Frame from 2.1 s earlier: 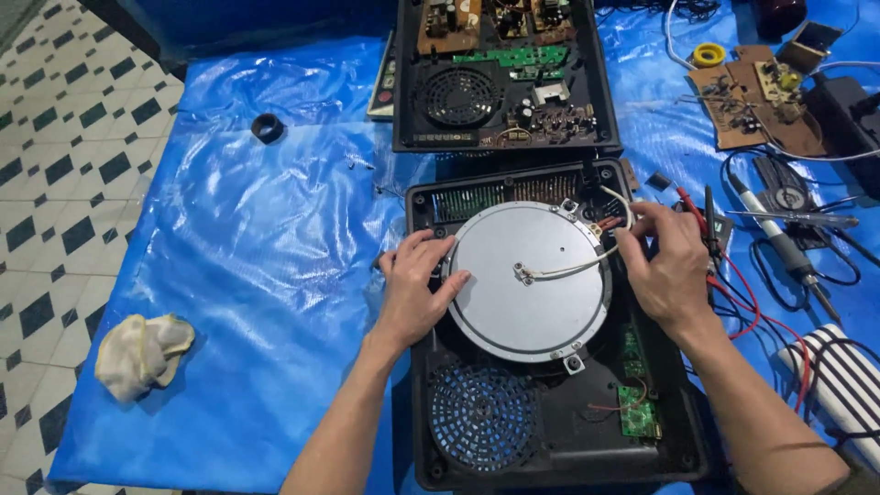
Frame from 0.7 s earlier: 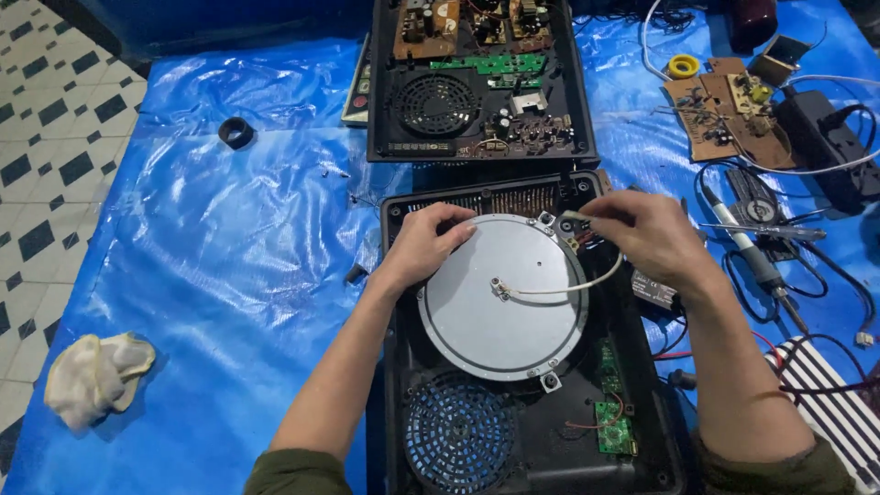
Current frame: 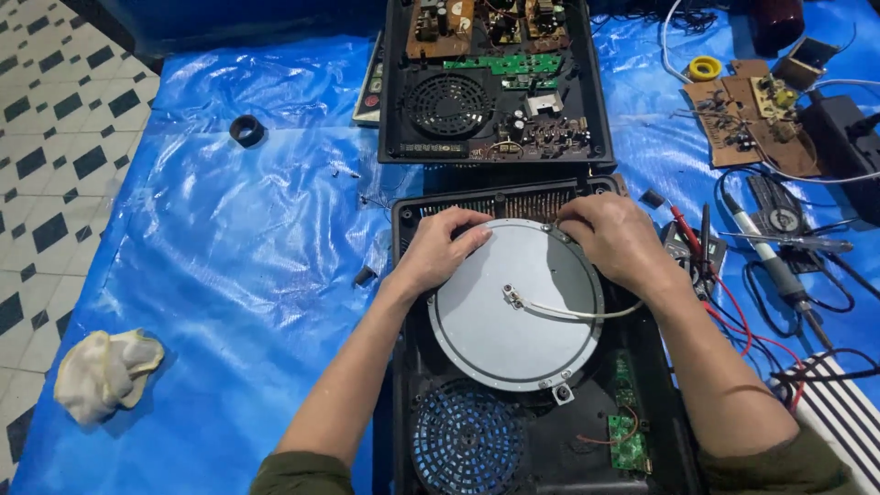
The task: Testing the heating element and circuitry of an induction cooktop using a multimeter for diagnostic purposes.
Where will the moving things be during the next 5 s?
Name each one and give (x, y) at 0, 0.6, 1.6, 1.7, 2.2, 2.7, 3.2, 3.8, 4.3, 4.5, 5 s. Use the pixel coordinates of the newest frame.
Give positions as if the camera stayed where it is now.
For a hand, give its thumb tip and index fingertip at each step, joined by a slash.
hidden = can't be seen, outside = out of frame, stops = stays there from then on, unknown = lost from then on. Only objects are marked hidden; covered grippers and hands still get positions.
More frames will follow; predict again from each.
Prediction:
left hand: (488, 229)/(489, 217) (415, 202)/(414, 194) (421, 233)/(426, 236) (424, 273)/(426, 276) (420, 290)/(417, 289) (435, 286)/(435, 277) (417, 284)/(413, 279) (421, 299)/(416, 290) (425, 292)/(417, 293) (423, 288)/(420, 283) (424, 389)/(413, 375)

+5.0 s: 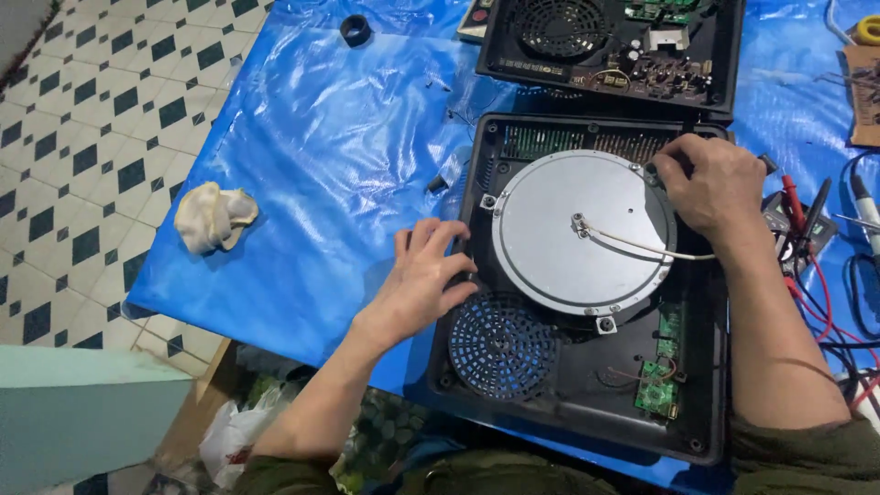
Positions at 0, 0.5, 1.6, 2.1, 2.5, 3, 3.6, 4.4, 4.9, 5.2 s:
red multimeter probe: (795, 203) (795, 203) (795, 203) (796, 194) (736, 147) (595, 196) (539, 219) (531, 200) (540, 247) (542, 227)
black multimeter probe: hidden hidden hidden (818, 193) (756, 143) (622, 196) (769, 167) (831, 120) (577, 220) (607, 202)
left hand: (472, 289)/(465, 273) (475, 299)/(470, 292) (556, 216)/(553, 171) (550, 217)/(554, 178) (561, 208)/(558, 167) (611, 243)/(627, 213) (549, 205)/(546, 204) (531, 206)/(535, 200) (574, 255)/(570, 245) (561, 233)/(560, 222)
right hand: (661, 158)/(665, 158) (663, 155)/(665, 157) (797, 134)/(804, 129) (791, 214)/(825, 241) (728, 189)/(738, 181) (621, 243)/(618, 227) (734, 180)/(732, 157) (840, 103)/(782, 108) (566, 232)/(549, 221) (596, 210)/(586, 195)

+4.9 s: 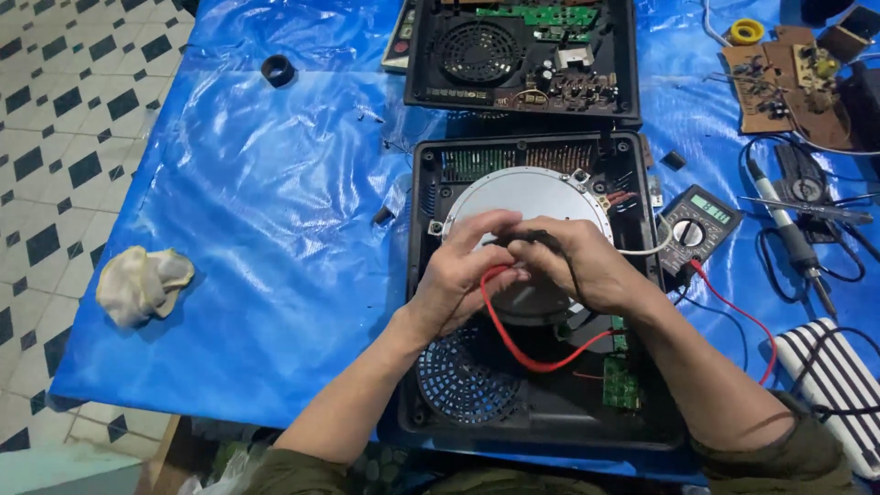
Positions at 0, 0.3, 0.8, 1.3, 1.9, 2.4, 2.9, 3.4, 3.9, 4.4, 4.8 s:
red multimeter probe: (492, 268) (492, 248) (481, 235) (468, 235) (484, 229) (508, 225) (503, 254) (592, 216) (564, 225) (572, 211) (565, 219)
black multimeter probe: (523, 237) (547, 215) (588, 183) (560, 250) (506, 268) (485, 280) (470, 282) (503, 224) (483, 251) stops
left hand: (525, 272)/(519, 262) (509, 252)/(507, 242) (500, 235)/(498, 226) (491, 231)/(488, 217) (484, 233)/(500, 216) (506, 261)/(512, 243) (506, 260)/(507, 247) (494, 239)/(495, 209) (495, 246)/(501, 240) (496, 250)/(490, 245) (496, 250)/(492, 245)
right hand: (514, 249)/(496, 240) (538, 224)/(527, 211) (581, 189)/(565, 176) (556, 271)/(543, 237) (501, 280)/(493, 271) (508, 302)/(474, 269) (525, 249)/(501, 213) (626, 176)/(603, 191) (607, 216)/(580, 218) (602, 203)/(584, 203) (598, 204)/(579, 210)

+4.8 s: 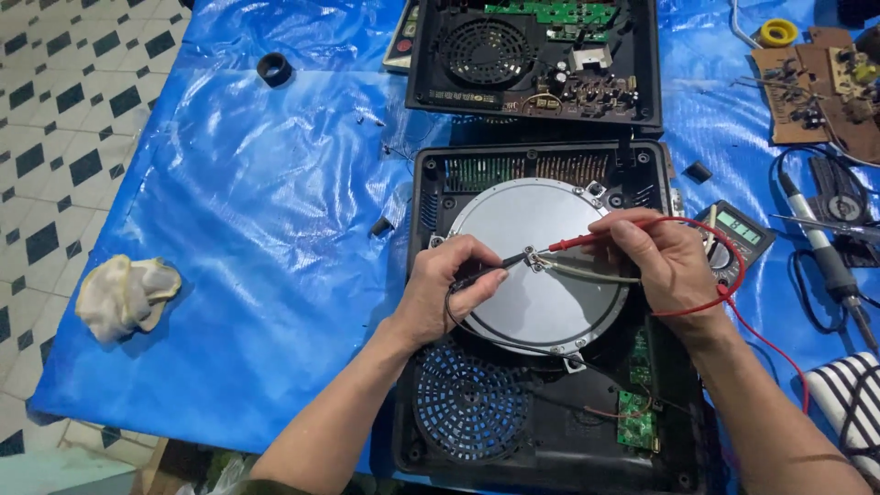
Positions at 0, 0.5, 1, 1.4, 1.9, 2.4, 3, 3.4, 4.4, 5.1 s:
red multimeter probe: (580, 241) (584, 251) (564, 258) (569, 259) (566, 259) (564, 254) (568, 251) (570, 254) (572, 261) (574, 262)
right hand: (617, 224)/(595, 229) (602, 239)/(597, 239) (571, 265)/(564, 263) (576, 259)/(568, 258) (572, 265)/(563, 264) (573, 256)/(565, 255) (584, 253)/(573, 252) (586, 251)/(574, 249) (587, 255)/(575, 255) (590, 254)/(578, 259)

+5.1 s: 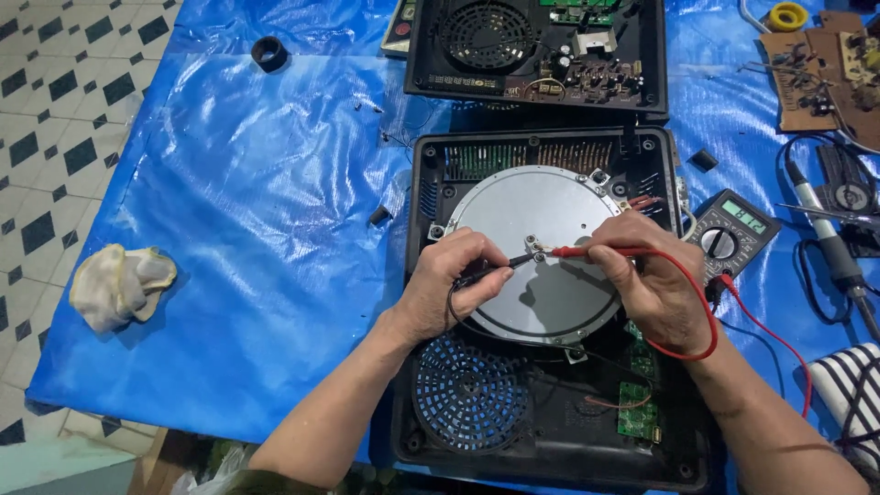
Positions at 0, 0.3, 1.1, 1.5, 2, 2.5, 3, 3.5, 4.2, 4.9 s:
left hand: (513, 271)/(509, 266) (512, 270)/(508, 266) (516, 272)/(509, 268) (514, 274)/(508, 268) (516, 273)/(510, 267) (517, 273)/(511, 268) (515, 274)/(509, 268) (501, 254)/(496, 252) (507, 260)/(500, 255) (509, 260)/(500, 255)
right hand: (597, 243)/(584, 249) (592, 244)/(579, 250) (594, 246)/(582, 255) (590, 251)/(579, 257) (584, 257)/(574, 262) (585, 253)/(572, 259) (586, 252)/(572, 259) (584, 246)/(571, 248) stops

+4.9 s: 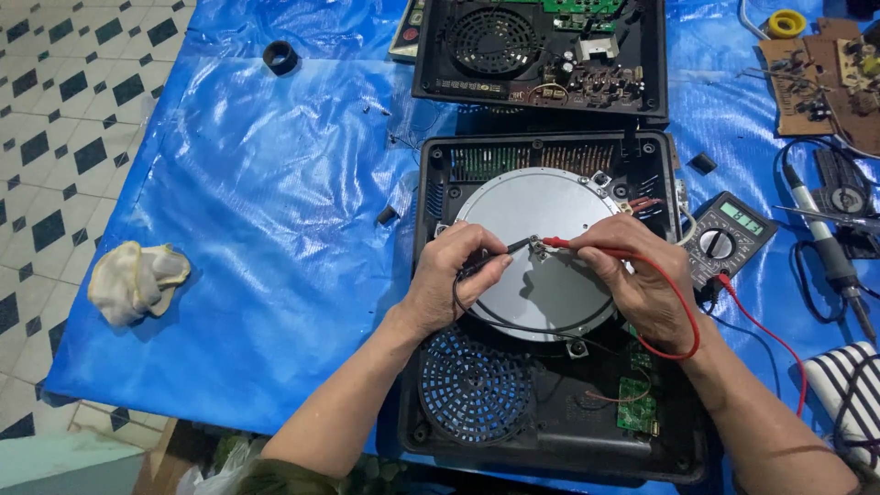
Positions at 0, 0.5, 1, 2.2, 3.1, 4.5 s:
right hand: (581, 246)/(572, 242) (584, 243)/(575, 241) (581, 246)/(572, 243) (581, 245)/(572, 242) (588, 237)/(576, 238) (604, 237)/(589, 241)

